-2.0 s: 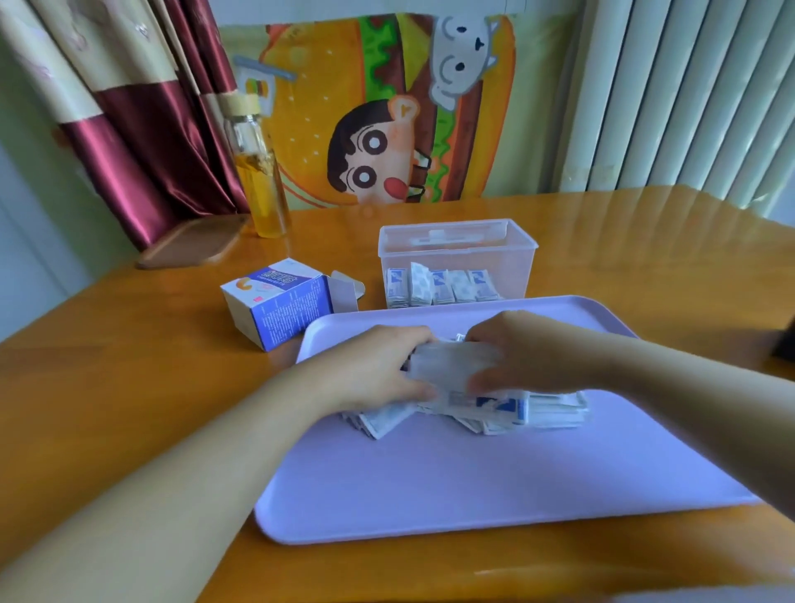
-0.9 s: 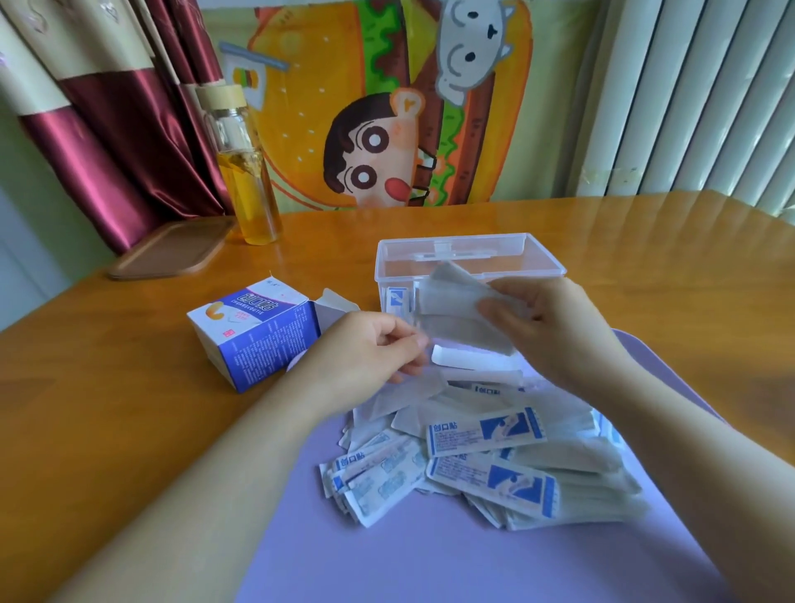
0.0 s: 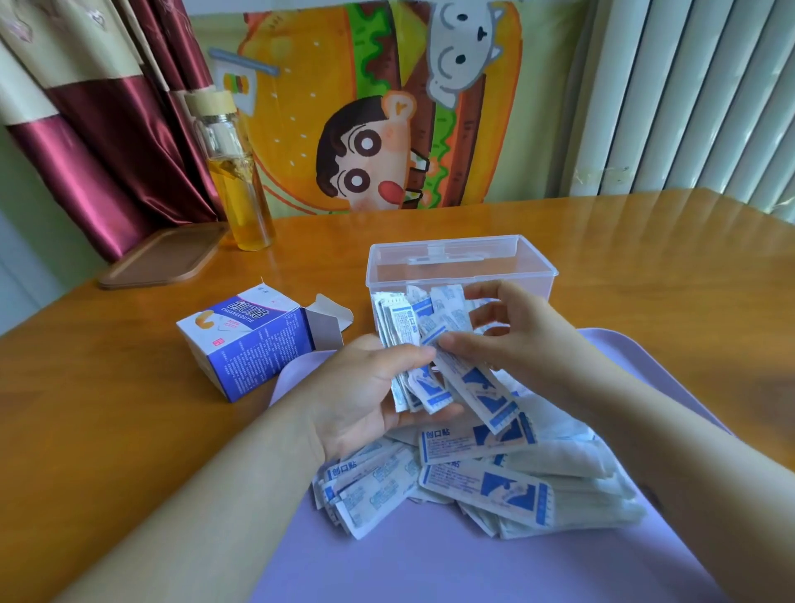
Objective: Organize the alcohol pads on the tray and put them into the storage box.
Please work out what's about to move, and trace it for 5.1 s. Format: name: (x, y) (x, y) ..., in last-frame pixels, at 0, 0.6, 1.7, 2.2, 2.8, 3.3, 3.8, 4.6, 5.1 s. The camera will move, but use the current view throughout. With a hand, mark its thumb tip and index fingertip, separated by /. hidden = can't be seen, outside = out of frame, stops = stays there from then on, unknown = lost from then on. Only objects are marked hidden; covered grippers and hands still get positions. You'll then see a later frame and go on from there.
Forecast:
stack of blue and white packets: (416, 348) (406, 325) (385, 316) (392, 313) (402, 321) (403, 324) (405, 323) (415, 338) (394, 336)
small bunch of pale patterned packets: hidden (457, 312) (568, 298) (616, 372) (620, 378) (624, 386) stops
left hand: (440, 351)/(461, 338) (440, 341)/(440, 324) (406, 321)/(407, 318) (409, 319)/(412, 316) (427, 334)/(429, 319) (431, 330)/(418, 324) (432, 324)/(431, 321) (424, 338)/(436, 325) (417, 329)/(428, 317)
right hand: (435, 335)/(451, 300) (450, 317)/(443, 330) (552, 259)/(561, 281) (570, 364)/(590, 365) (407, 330)/(417, 307) (447, 282)/(462, 246) (434, 297)/(420, 268) (429, 313)/(426, 327) (467, 291)/(448, 294)

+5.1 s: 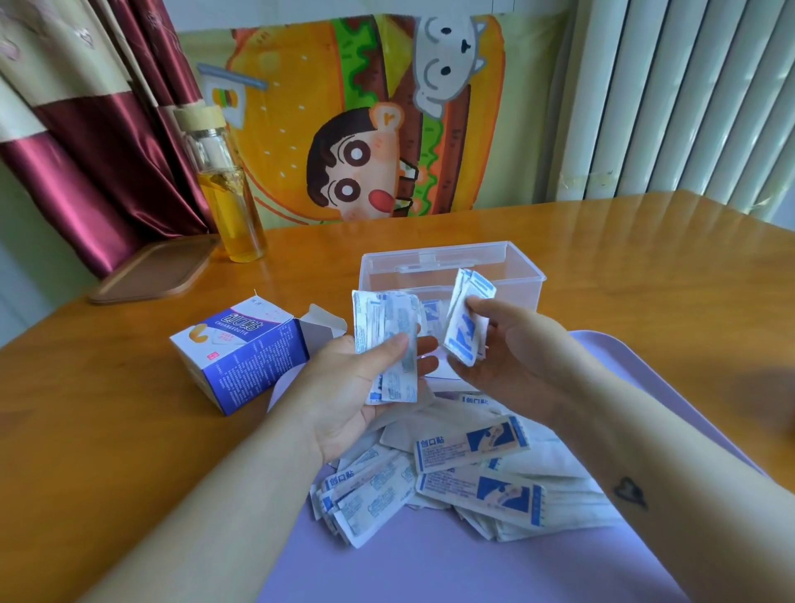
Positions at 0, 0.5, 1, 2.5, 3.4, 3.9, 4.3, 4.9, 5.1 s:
stack of blue and white packets: (388, 344) (400, 343) (396, 354) (419, 351) (588, 293) (735, 305) (675, 343) (642, 566) (651, 566)
small bunch of pale patterned packets: (611, 387) (611, 387) (597, 378) (597, 381) (597, 381) (608, 386) (591, 379) stops
left hand: (410, 337)/(421, 325) (422, 340)/(425, 319) (424, 333)/(433, 339) (414, 327)/(430, 327) (471, 291)/(480, 303) (604, 360)/(604, 372) (619, 230)/(646, 254) (613, 554)/(595, 548) (611, 564)/(588, 549)
right hand: (458, 298)/(440, 302) (425, 323)/(417, 330) (564, 330)/(584, 336) (414, 327)/(404, 332) (571, 261)/(563, 266) (717, 272)/(709, 273) (626, 320)/(611, 329) (626, 592)/(627, 569) (671, 574)/(638, 528)

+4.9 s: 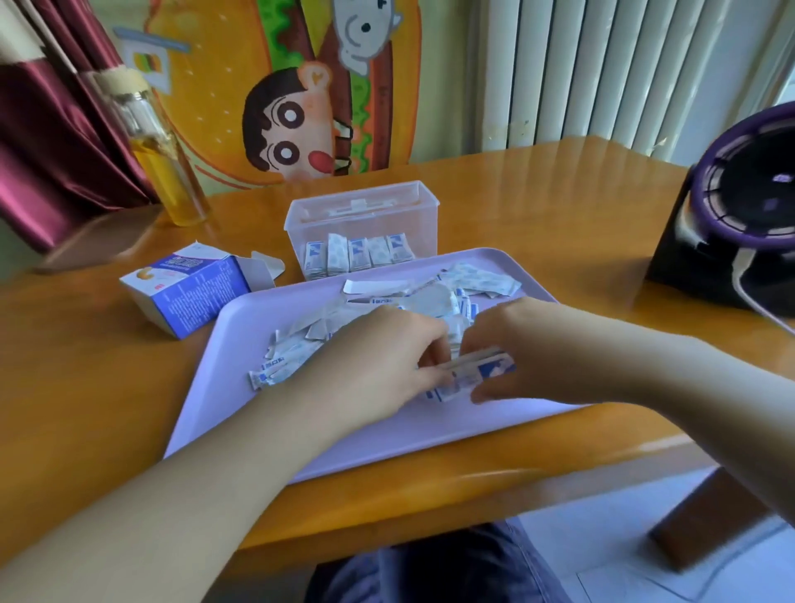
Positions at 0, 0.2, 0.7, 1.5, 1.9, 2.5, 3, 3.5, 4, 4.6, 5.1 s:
stack of blue and white packets: (472, 372) (481, 374) (483, 380) (338, 131) (342, 149) (387, 186) (422, 229) (421, 239) stops
small bunch of pale patterned packets: (479, 281) (479, 281) (479, 281) (479, 281) (479, 281) (479, 281) (479, 281) (479, 281) (479, 281) (473, 275) (456, 265)
left hand: (456, 369)/(446, 368) (454, 375)/(440, 369) (458, 390)/(452, 359) (333, 143)/(328, 165) (325, 157)/(331, 171) (383, 187)/(390, 191) (414, 230)/(412, 237) (415, 220)/(406, 227) (408, 167)/(417, 175) (448, 242)/(460, 236) (442, 254)/(457, 245)
right hand: (462, 390)/(467, 379) (495, 378)/(484, 361) (482, 391)/(463, 372) (342, 133)/(343, 136) (346, 142)/(347, 145) (387, 180)/(387, 176) (413, 166)/(404, 163) (418, 163)/(406, 157) (463, 272)/(477, 260) (468, 297)/(474, 282) (460, 277)/(469, 266)

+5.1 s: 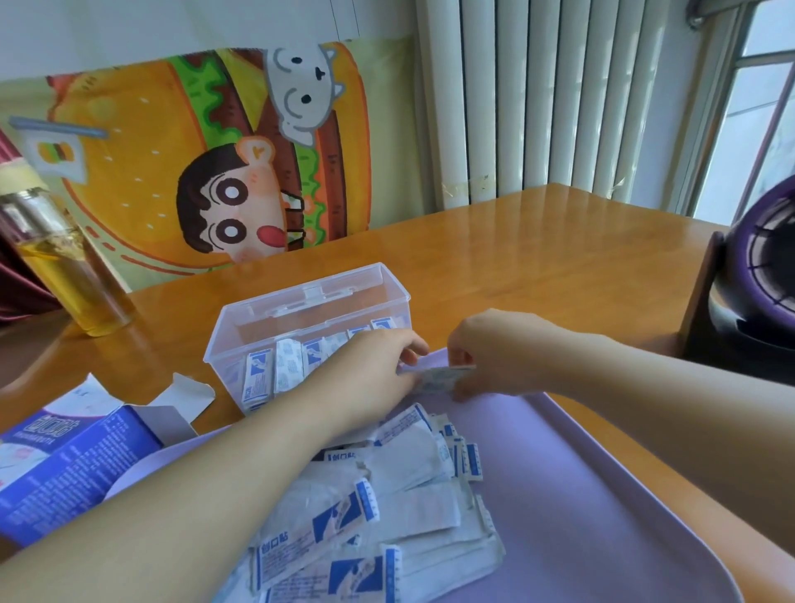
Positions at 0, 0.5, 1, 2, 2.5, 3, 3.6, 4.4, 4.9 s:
small bunch of pale patterned packets: (437, 377) (447, 374) (421, 291) (317, 318) (335, 358) stops
bunch of blue and white packets: hidden hidden hidden hidden hidden (286, 492) (286, 492) (286, 492) (310, 493)
blue and white printed packet: (317, 532) (317, 532) (317, 532) hidden hidden hidden (330, 520) (330, 570) outside
blue and white printed packet: (333, 578) (333, 578) (333, 578) (333, 578) (333, 578) (333, 578) (333, 578) (333, 578) outside
left hand: (417, 365)/(434, 348) (434, 388)/(427, 384) (427, 302)/(410, 339) (307, 344)/(315, 350) (319, 349)/(327, 349) (291, 306)/(321, 316) (304, 552)/(333, 472) (238, 521)/(289, 491) (284, 543)/(309, 471)
right hand: (445, 393)/(454, 373) (466, 384)/(453, 377) (427, 277)/(419, 273) (343, 334)/(340, 330) (334, 339)/(344, 339) (338, 291)/(340, 294) (342, 590)/(301, 528) (314, 549)/(320, 551) outside

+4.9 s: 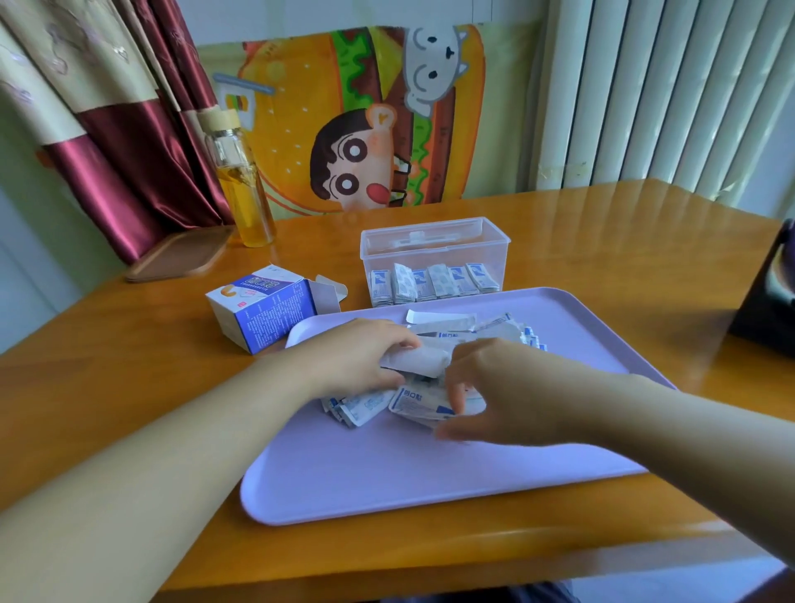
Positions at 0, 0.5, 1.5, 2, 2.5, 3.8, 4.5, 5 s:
bunch of blue and white packets: (416, 359) (410, 333) (407, 315) (411, 318) (419, 308) (337, 312) (403, 323) (333, 316)
blue and white printed packet: (429, 404) (431, 423) (452, 427) (452, 427) (452, 427) (434, 424) (416, 333) (338, 318)
blue and white printed packet: (429, 413) (419, 424) (430, 421) (430, 421) hidden (420, 422) (412, 323) hidden
left hand: (407, 371)/(424, 339) (399, 340)/(393, 350) (433, 326)/(429, 320) (406, 316)/(426, 307) (422, 312)/(431, 302) (367, 297)/(375, 294) (413, 278)/(457, 304) (359, 293)/(373, 294)
right hand: (430, 426)/(452, 413) (423, 434)/(427, 413) (462, 289)/(460, 289) (477, 277)/(474, 279) (456, 330)/(456, 335) (418, 436)/(403, 394) (404, 310)/(413, 297) (421, 381)/(433, 349)

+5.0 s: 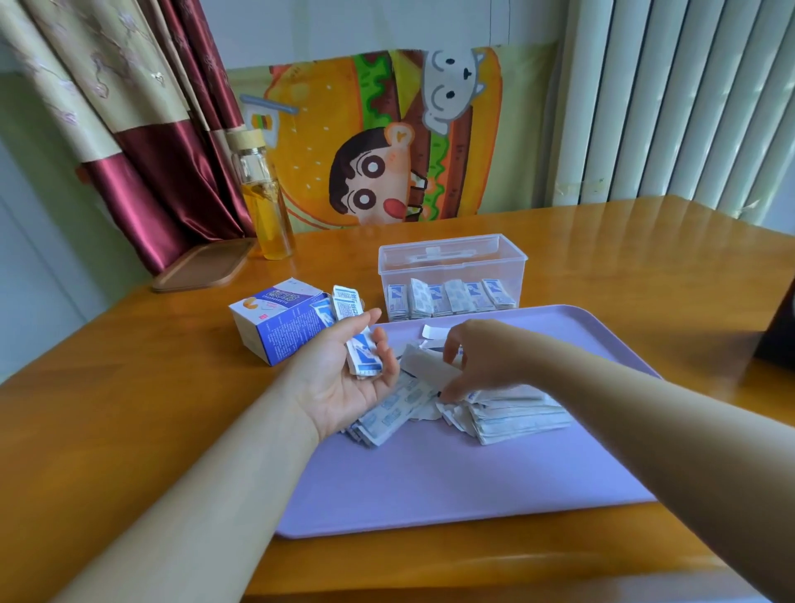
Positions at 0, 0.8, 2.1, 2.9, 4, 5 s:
bunch of blue and white packets: (352, 331) (354, 330) (406, 333) (416, 331) (387, 335) (420, 348)
white-backed packet: (431, 369) (470, 315) (457, 333) (484, 329) hidden hidden
left hand: (378, 309)/(392, 310) (381, 313)/(393, 311) (425, 339)/(424, 327) (418, 334)/(427, 321) (419, 335)/(413, 322) (437, 341)/(445, 329)
right hand: (438, 397)/(449, 365) (477, 325)/(485, 317) (450, 337)/(432, 345) (468, 328)/(451, 321) (479, 311)/(477, 317) (442, 332)/(441, 324)

